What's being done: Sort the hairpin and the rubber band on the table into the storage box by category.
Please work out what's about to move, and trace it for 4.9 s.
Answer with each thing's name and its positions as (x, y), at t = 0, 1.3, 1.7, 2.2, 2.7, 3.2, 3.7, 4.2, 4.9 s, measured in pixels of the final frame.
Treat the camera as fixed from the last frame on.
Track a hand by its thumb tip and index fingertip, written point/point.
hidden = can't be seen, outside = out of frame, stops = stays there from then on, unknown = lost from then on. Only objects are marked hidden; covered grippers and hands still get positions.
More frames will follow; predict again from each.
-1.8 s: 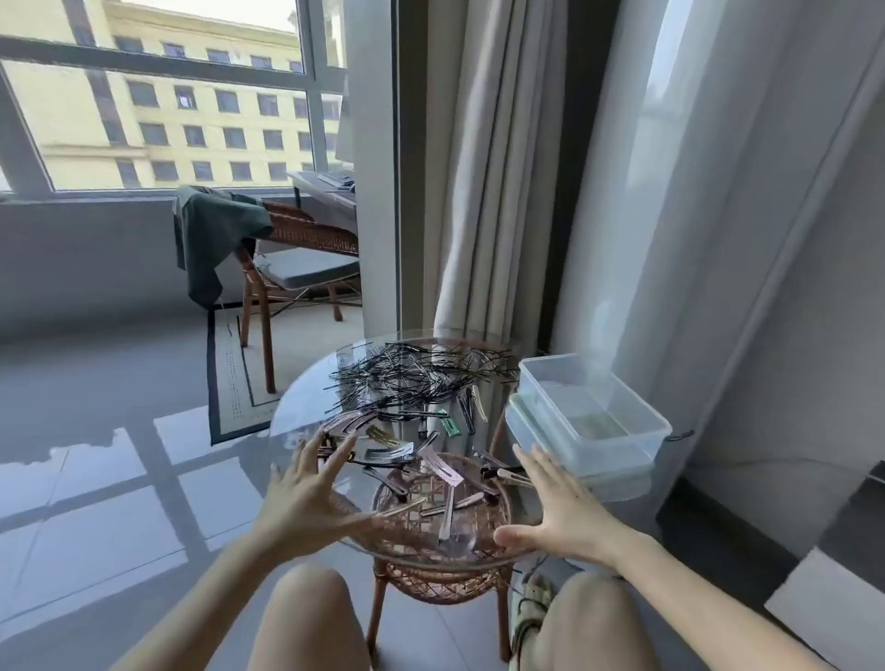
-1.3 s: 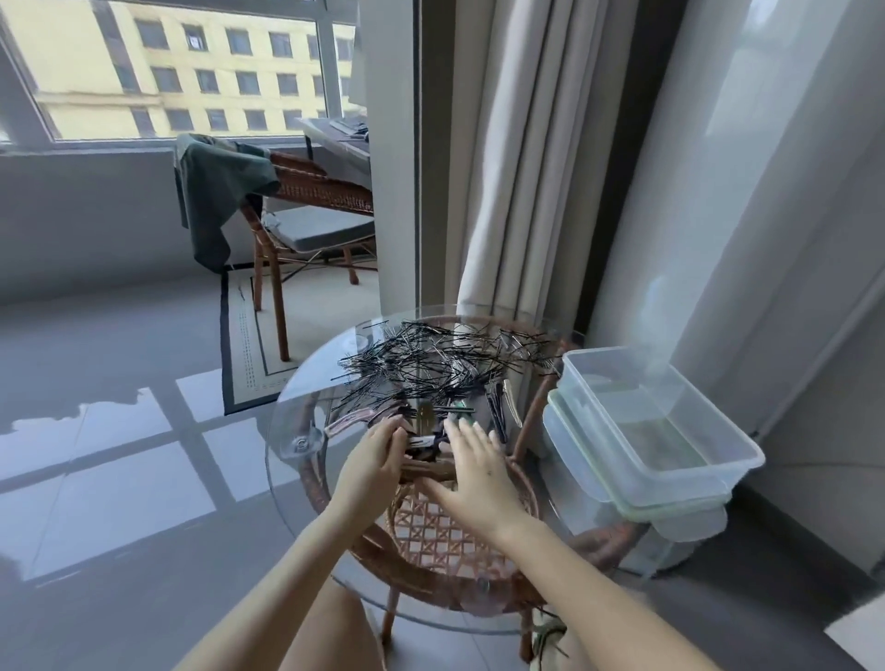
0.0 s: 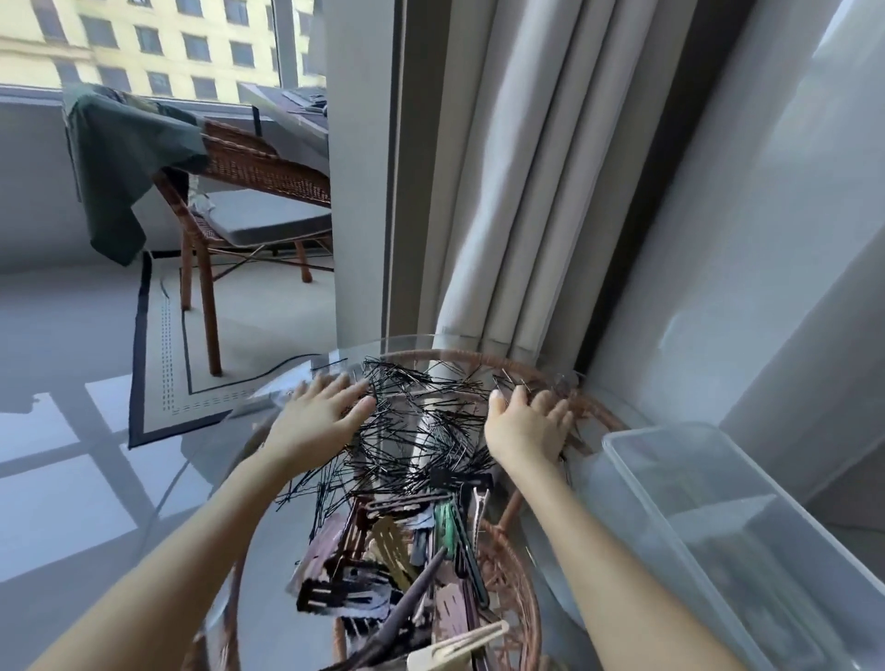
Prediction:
clear plastic storage box: (754, 551) (754, 551) (754, 551) (754, 551) (754, 551) (773, 582) (771, 630) stops
pile of black bobby pins: (415, 429) (402, 454) (413, 453) (417, 451) (418, 473) stops
bunch of colorful hair clips: (408, 574) (408, 574) (408, 574) (408, 574) (404, 554) (409, 576) (412, 603) (403, 587) (408, 616)
left hand: (376, 400)/(369, 373) (386, 387)/(397, 383) (348, 434)/(338, 410) (388, 432)/(384, 411) (390, 559)/(369, 513) outside/(471, 586) outside/(418, 615) outside/(394, 649) outside
right hand: (500, 392)/(525, 387) (468, 391)/(453, 384) (490, 439)/(496, 423) (457, 438)/(454, 410) (451, 577)/(442, 532) (743, 625)/(741, 654) outside/(435, 609) (494, 668)/(448, 651) (728, 593)/(706, 581)

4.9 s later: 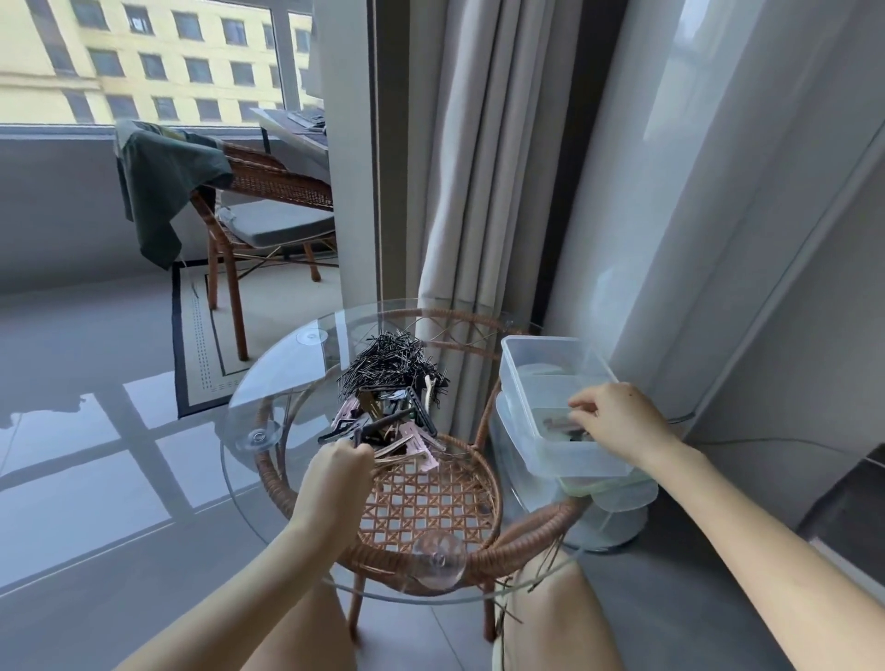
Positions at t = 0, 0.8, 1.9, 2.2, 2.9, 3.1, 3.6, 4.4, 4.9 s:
bunch of colorful hair clips: (384, 423) (384, 423) (389, 413) (389, 419) (394, 413) (394, 413) (394, 413) (391, 413) (402, 417)
left hand: (350, 480)/(361, 489) (548, 392)/(551, 401) (346, 460)/(353, 458) (356, 444)/(363, 447) (349, 428)/(357, 425) (425, 399)/(431, 402) (505, 374)/(512, 366) (370, 442)/(370, 437) (304, 478)/(326, 461)
right hand: (571, 409)/(565, 409) (645, 374)/(638, 387) (406, 441)/(398, 410) (435, 443)/(416, 433) (593, 416)/(578, 392) (616, 387)/(596, 380) (582, 390)/(573, 389) (409, 422)/(413, 423) (482, 404)/(474, 387)

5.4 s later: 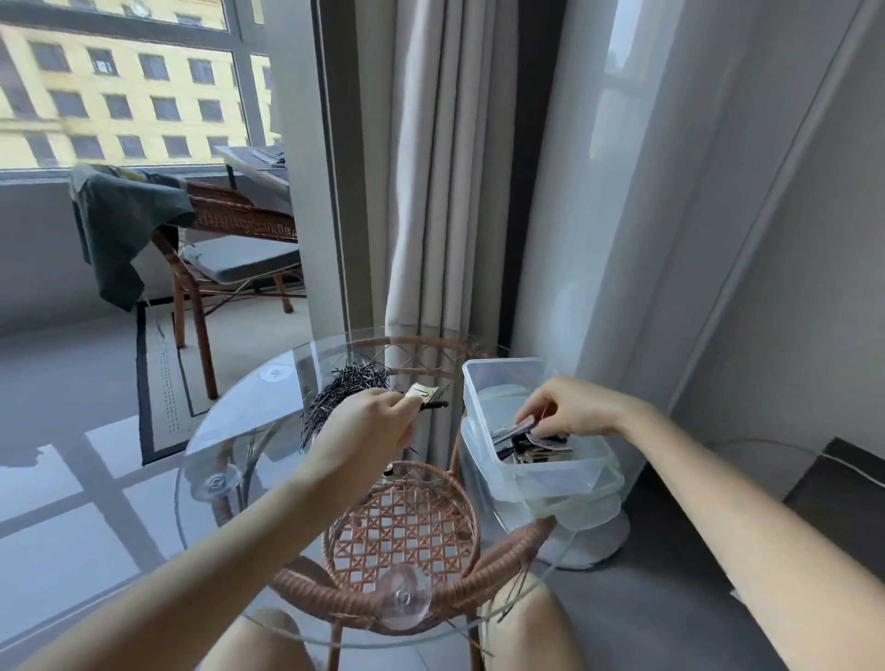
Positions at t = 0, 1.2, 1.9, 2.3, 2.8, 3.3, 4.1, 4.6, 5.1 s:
bunch of colorful hair clips: (365, 450) (365, 450) (338, 440) (351, 439) (374, 435) (374, 440) (374, 446) (357, 452) (489, 372)
left hand: (400, 432)/(410, 423) (414, 393)/(426, 391) (340, 455)/(323, 421) (331, 457)/(328, 445) (326, 445)/(331, 444) (490, 395)/(488, 402) (319, 441)/(327, 446) (320, 439)/(329, 441) (305, 438)/(315, 437)
right hand: (536, 429)/(515, 424) (499, 384)/(490, 388) (340, 447)/(346, 425) (365, 469)/(366, 451) (411, 395)/(406, 395) (537, 412)/(531, 406) (395, 439)/(382, 431) (368, 439)/(358, 437) (487, 364)/(483, 358)

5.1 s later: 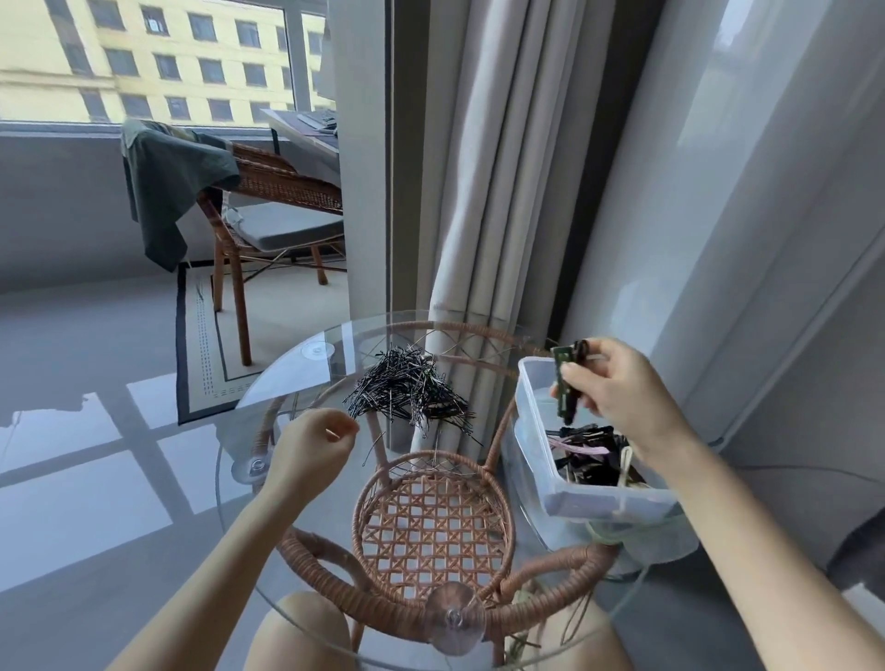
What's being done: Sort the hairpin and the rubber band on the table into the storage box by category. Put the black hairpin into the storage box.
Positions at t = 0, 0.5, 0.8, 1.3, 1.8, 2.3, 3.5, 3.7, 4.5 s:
pile of black bobby pins: (408, 387) (408, 387) (408, 387) (408, 387) (408, 387) (408, 387) (389, 404) (388, 431) (396, 490)
bunch of colorful hair clips: (570, 379) (601, 449) (594, 458) stops
black rectangular hair clip: hidden hidden hidden (408, 389) (407, 389) (584, 395) (586, 430) (586, 430) hidden
left hand: (350, 428)/(360, 427) (439, 418)/(433, 396) (431, 406)/(429, 411) (420, 381)/(409, 389) (391, 383)/(392, 396) (386, 383)/(387, 388) (394, 342)/(403, 345) (392, 367)/(404, 374) (375, 538)/(329, 485)
right hand: (563, 368)/(560, 361) (587, 426)/(610, 451) (589, 400)/(594, 415) (587, 396)/(586, 408) (425, 393)/(423, 375) (598, 396)/(605, 417) (400, 354)/(398, 349) (402, 382)/(396, 378) (398, 551)/(456, 475)

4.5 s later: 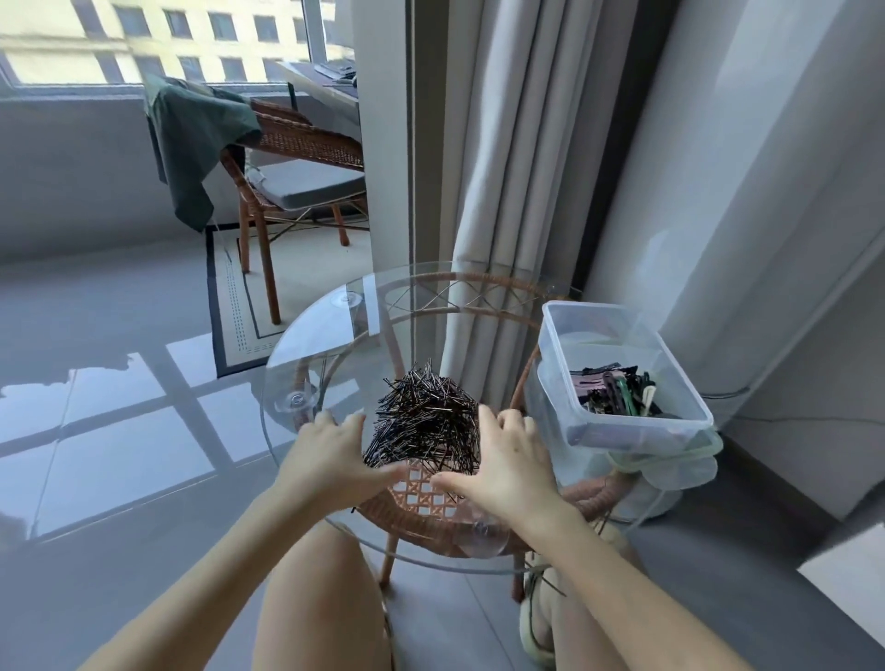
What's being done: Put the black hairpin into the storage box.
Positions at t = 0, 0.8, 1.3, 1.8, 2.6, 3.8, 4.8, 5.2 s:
clear plastic storage box: (622, 378) (622, 378) (622, 378) (622, 378) (633, 392) (645, 400) stops
pile of black bobby pins: (425, 422) (430, 407) (433, 410) (433, 410) (433, 410) (428, 403) stops
small bunch of black bobby pins: hidden (470, 371) (560, 306) (574, 339) (574, 383) stops
small bunch of black bobby pins: hidden (376, 410) (376, 356) (434, 324) (576, 337) (575, 383) stops
left hand: (406, 461)/(362, 417) (342, 422)/(351, 421) (355, 364)/(367, 371) (421, 325)/(434, 331) (566, 325)/(571, 324) (422, 449)/(401, 381) (396, 414)/(381, 418) (394, 399)/(383, 414)
right hand: (427, 472)/(480, 410) (474, 385)/(489, 399) (561, 300)/(568, 289) (569, 328)/(573, 336) (604, 427)/(593, 413) (430, 443)/(460, 391) (540, 316)/(544, 318) (563, 344)/(577, 360)

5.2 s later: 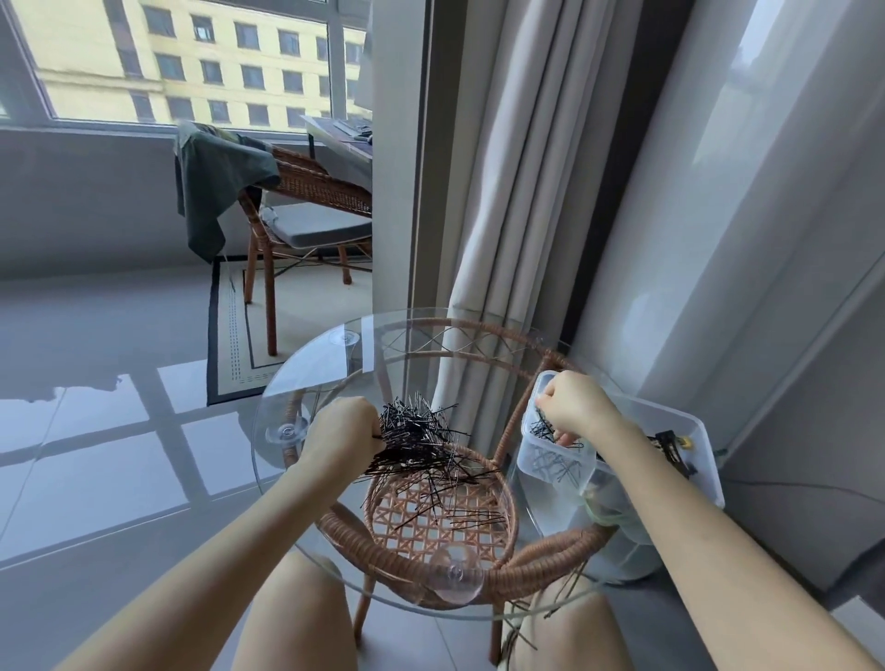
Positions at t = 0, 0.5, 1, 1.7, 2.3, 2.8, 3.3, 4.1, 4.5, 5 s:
pile of black bobby pins: (412, 440) (412, 440) (412, 440) (412, 440) (412, 440) (413, 442) (414, 464) (405, 459) (417, 463) (417, 463)
small bunch of black bobby pins: (386, 440) (407, 389) (487, 342) (578, 447) (554, 430) stops
left hand: (382, 437)/(370, 451) (394, 382)/(389, 390) (475, 330)/(465, 327) (578, 426)/(562, 429) (381, 437)/(362, 410) (386, 396)/(390, 399) (409, 401)/(422, 409) (390, 478)/(388, 424) (399, 477)/(393, 424) (397, 467)/(395, 449)
right hand: (545, 394)/(557, 410) (561, 376)/(572, 401) (599, 366)/(601, 384) (631, 387)/(622, 399) (445, 484)/(484, 434) (442, 413)/(445, 396) (425, 412)/(409, 412) (425, 454)/(423, 446) (457, 404)/(457, 398) (555, 415)/(559, 420)

